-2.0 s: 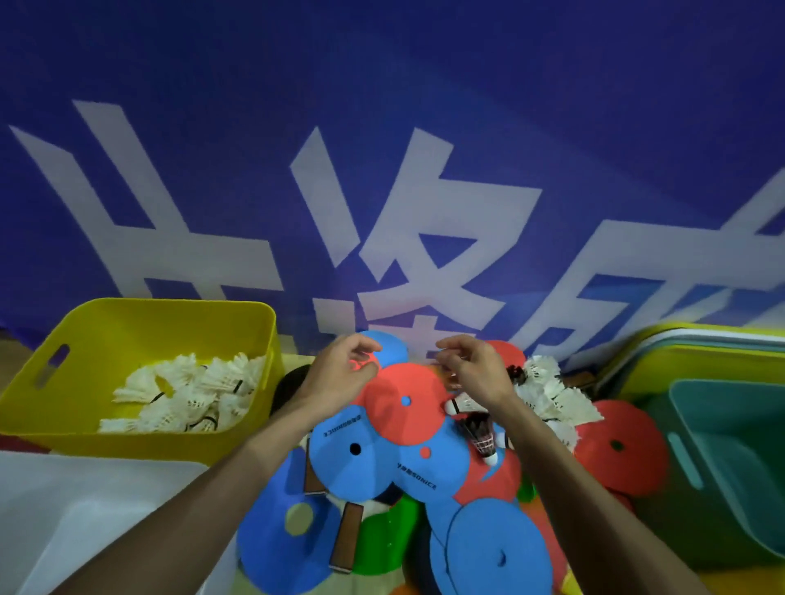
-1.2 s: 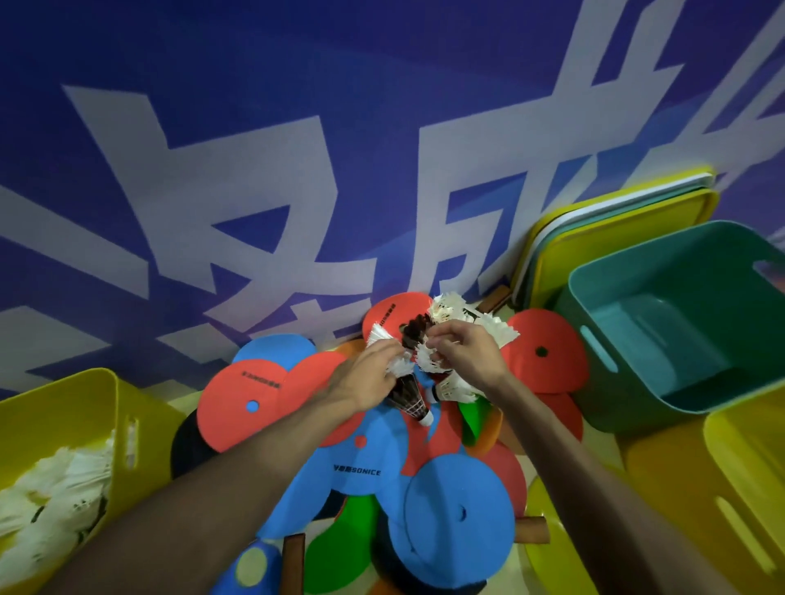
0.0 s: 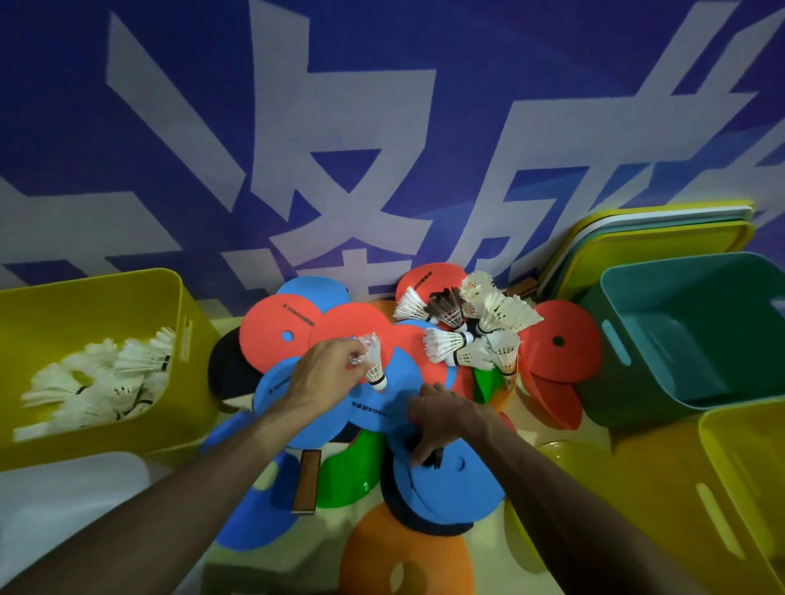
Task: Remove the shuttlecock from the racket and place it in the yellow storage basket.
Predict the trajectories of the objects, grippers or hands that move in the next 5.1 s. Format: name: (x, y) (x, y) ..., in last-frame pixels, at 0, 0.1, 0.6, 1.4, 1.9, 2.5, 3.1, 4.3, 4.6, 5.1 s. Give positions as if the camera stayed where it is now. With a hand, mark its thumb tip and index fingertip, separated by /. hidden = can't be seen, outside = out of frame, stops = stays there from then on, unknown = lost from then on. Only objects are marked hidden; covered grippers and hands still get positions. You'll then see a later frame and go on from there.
white shuttlecock: (370, 359) (381, 370) (388, 414) (153, 332) (36, 344) hidden hidden hidden hidden hidden
black shuttlecock: (427, 451) (417, 443) (443, 424) (254, 324) (116, 325) (149, 391) stops
white shuttlecock: (411, 305) (411, 305) (411, 305) (411, 305) (411, 305) (411, 305) (411, 305) (393, 302) (372, 291) (299, 278)
white shuttlecock: (444, 345) (444, 345) (444, 345) (444, 345) (444, 345) (444, 345) (444, 345) (438, 342) (431, 338) (377, 321)
left hand: (368, 362)/(364, 362) (377, 372)/(373, 372) (387, 417)/(382, 418) (109, 341)/(115, 336) outside (81, 325)/(96, 317) (349, 321)/(355, 316) (384, 304)/(380, 300) (359, 290)/(354, 287) (273, 288)/(273, 285)
right hand: (413, 461)/(410, 410) (420, 467)/(413, 414) (459, 417)/(444, 410) (272, 317)/(258, 316) (131, 320)/(119, 324) (188, 314)/(182, 312) (434, 320)/(428, 315) (430, 335)/(438, 327) (446, 329)/(437, 319) (400, 312)/(386, 304)

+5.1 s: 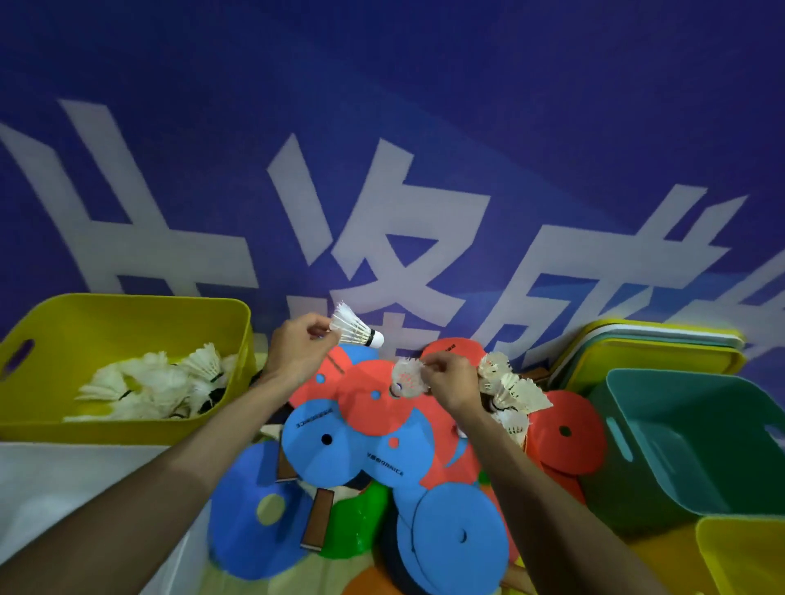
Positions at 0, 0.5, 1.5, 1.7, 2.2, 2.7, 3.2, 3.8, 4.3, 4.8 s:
white shuttlecock: (355, 328) (193, 343) hidden hidden hidden hidden hidden hidden hidden hidden
white shuttlecock: (408, 378) (250, 357) hidden hidden hidden hidden hidden hidden hidden hidden
dark brown shuttlecock: (461, 379) (461, 379) (461, 379) (461, 379) (461, 379) (461, 379) (458, 392) (440, 390) (394, 346) (223, 324)
white shuttlecock: (486, 429) (486, 429) (486, 429) (486, 429) (486, 429) (486, 429) (486, 429) (477, 425) (434, 375) (281, 341)
left hand: (336, 331)/(336, 329) (170, 347)/(169, 343) (151, 326)/(162, 317) (216, 320)/(226, 314) (373, 357)/(381, 352) (437, 401)/(440, 385) (453, 390)/(453, 386) (435, 383)/(435, 378) (384, 346)/(384, 345) (178, 330)/(176, 325)
right hand: (431, 372)/(419, 364) (283, 358)/(274, 350) (243, 339)/(236, 334) (280, 341)/(272, 335) (442, 369)/(438, 361) (499, 391)/(496, 390) (520, 406)/(512, 401) (488, 420)/(491, 414) (451, 376)/(442, 365) (303, 338)/(293, 326)

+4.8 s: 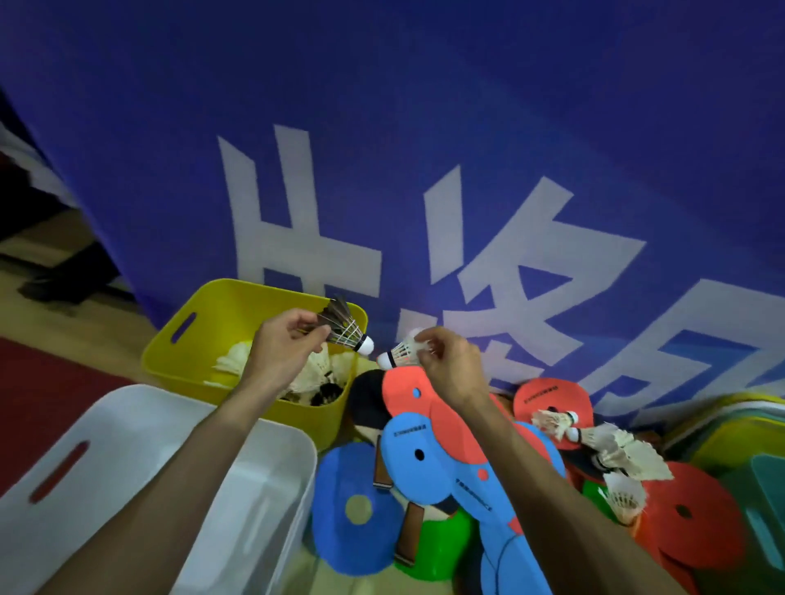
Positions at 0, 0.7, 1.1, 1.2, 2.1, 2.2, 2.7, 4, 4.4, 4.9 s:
dark brown shuttlecock: (346, 326) (306, 336) (287, 340) stops
frayed white shuttlecock: (554, 423) (554, 423) (554, 423) (554, 423) (554, 423) (557, 422) (564, 426) (362, 332) (273, 321) hidden
white shuttlecock: (624, 498) (624, 498) (624, 498) (624, 498) (624, 498) (624, 498) (624, 493) (435, 359) (346, 342) (326, 342)
left hand: (327, 328)/(326, 323) (269, 333)/(274, 324) (372, 337)/(378, 331) (407, 352)/(413, 345) (545, 423)/(549, 405) (548, 421)/(550, 402) (549, 416)/(556, 414) (349, 323)/(351, 319) (256, 313)/(259, 305) (283, 304)/(287, 297)
right hand: (425, 353)/(417, 341) (337, 354)/(326, 339) (434, 364)/(427, 356) (472, 374)/(461, 366) (652, 448)/(642, 435) (658, 453)/(649, 441) (639, 478)/(647, 478) (454, 367)/(451, 361) (363, 347)/(360, 344) (359, 339)/(354, 337)

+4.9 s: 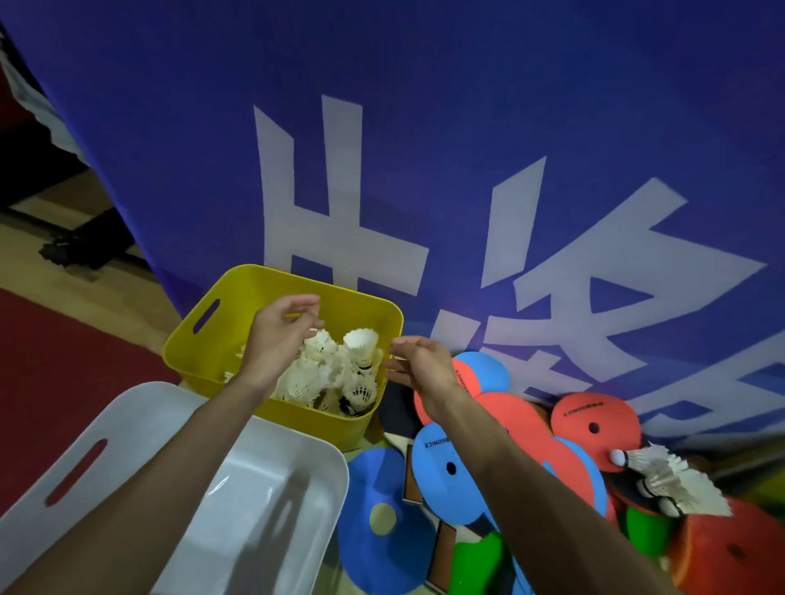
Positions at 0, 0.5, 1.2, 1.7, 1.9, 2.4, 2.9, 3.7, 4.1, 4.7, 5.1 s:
white shuttlecock: (640, 460) (640, 460) (640, 460) (641, 462) (640, 461) (642, 454) (594, 412) (322, 314) (259, 309) hidden hidden
white shuttlecock: (662, 477) (662, 477) (662, 477) (666, 475) (671, 482) (690, 487) (634, 431) (386, 354) (341, 347) hidden hidden
left hand: (317, 305)/(321, 297) (474, 343)/(481, 333) (615, 459)/(623, 458) (628, 460)/(635, 456) (627, 452)/(653, 447) (650, 455)/(644, 447) (590, 402)/(586, 400) (305, 311)/(306, 311) (255, 309)/(258, 309) (426, 345)/(433, 334) (570, 415)/(584, 411)
right hand: (397, 346)/(392, 343) (529, 367)/(522, 360) (707, 493)/(702, 477) (677, 490)/(673, 486) (688, 492)/(683, 492) (729, 496)/(721, 500) (664, 444)/(657, 445) (406, 354)/(403, 353) (358, 341)/(353, 340) (483, 380)/(472, 369) (614, 448)/(602, 432)

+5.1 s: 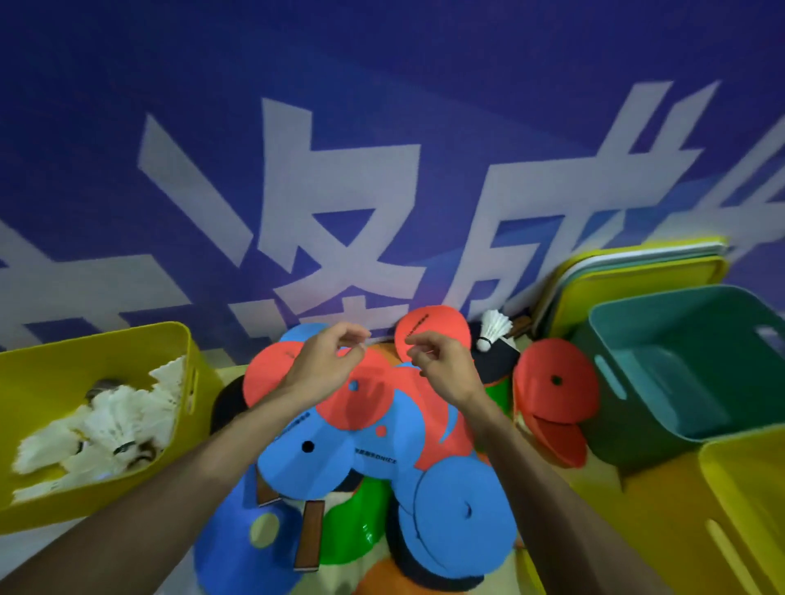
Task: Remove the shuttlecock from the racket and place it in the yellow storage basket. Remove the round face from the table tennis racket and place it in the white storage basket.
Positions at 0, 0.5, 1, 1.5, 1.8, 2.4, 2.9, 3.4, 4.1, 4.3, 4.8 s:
white shuttlecock: (493, 329) (493, 329) (487, 328) (444, 328) (367, 331) (159, 376) (168, 381) stops
left hand: (361, 347)/(370, 338) (431, 354)/(440, 350) (429, 352)/(437, 350) (379, 351)/(390, 347) (286, 359)/(295, 353) outside outside (228, 452)/(240, 442) (286, 451)/(275, 431) (288, 445)/(268, 423) (276, 445)/(270, 417)
right hand: (416, 354)/(403, 345) (489, 344)/(484, 338) (490, 328)/(498, 313) (455, 323)/(453, 319) (380, 337)/(379, 335) (117, 391)/(126, 384) (128, 422)/(119, 421) (300, 399)/(290, 397) (364, 411)/(354, 411) (383, 411)/(371, 411) (394, 410)/(404, 411)

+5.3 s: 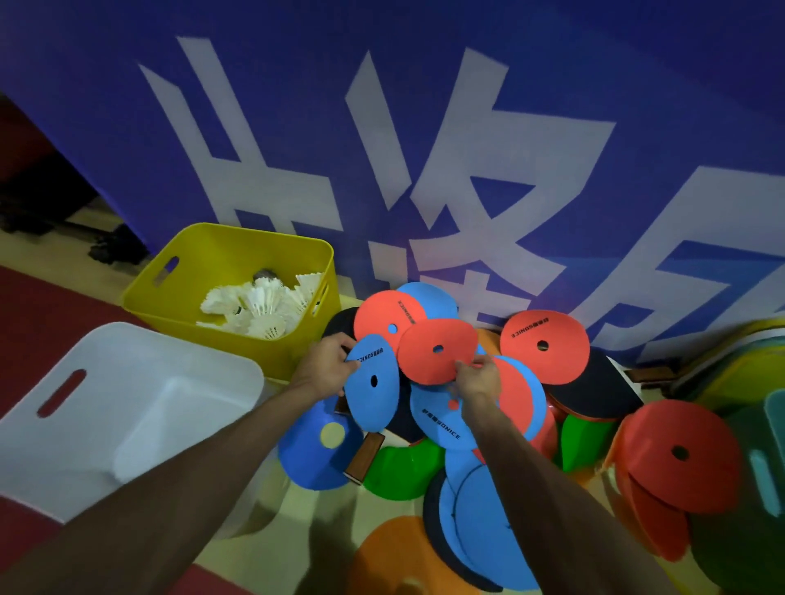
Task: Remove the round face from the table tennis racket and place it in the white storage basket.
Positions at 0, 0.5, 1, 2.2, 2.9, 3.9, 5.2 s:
blue round racket face: (373, 382) (294, 324) (138, 376) (169, 429) stops
red round racket face: (438, 351) (390, 315) (233, 357) (220, 449) stops
blue round racket face: (449, 409) (449, 409) (449, 409) (449, 409) (449, 409) (459, 400) (200, 323)
blue round racket face: (497, 521) (497, 521) (497, 521) (497, 521) (497, 521) (497, 548) (259, 340)
left hand: (359, 358)/(356, 350) (256, 305)/(256, 292) (74, 350)/(86, 343) (209, 363)/(224, 350) (427, 438)/(433, 432) (453, 433)/(456, 434) (152, 295)/(157, 299)
right hand: (454, 364)/(461, 366) (444, 294)/(430, 288) (263, 309)/(247, 315) (276, 379)/(266, 372) (527, 473)/(516, 457) (513, 504)/(511, 469) (298, 286)/(287, 288)

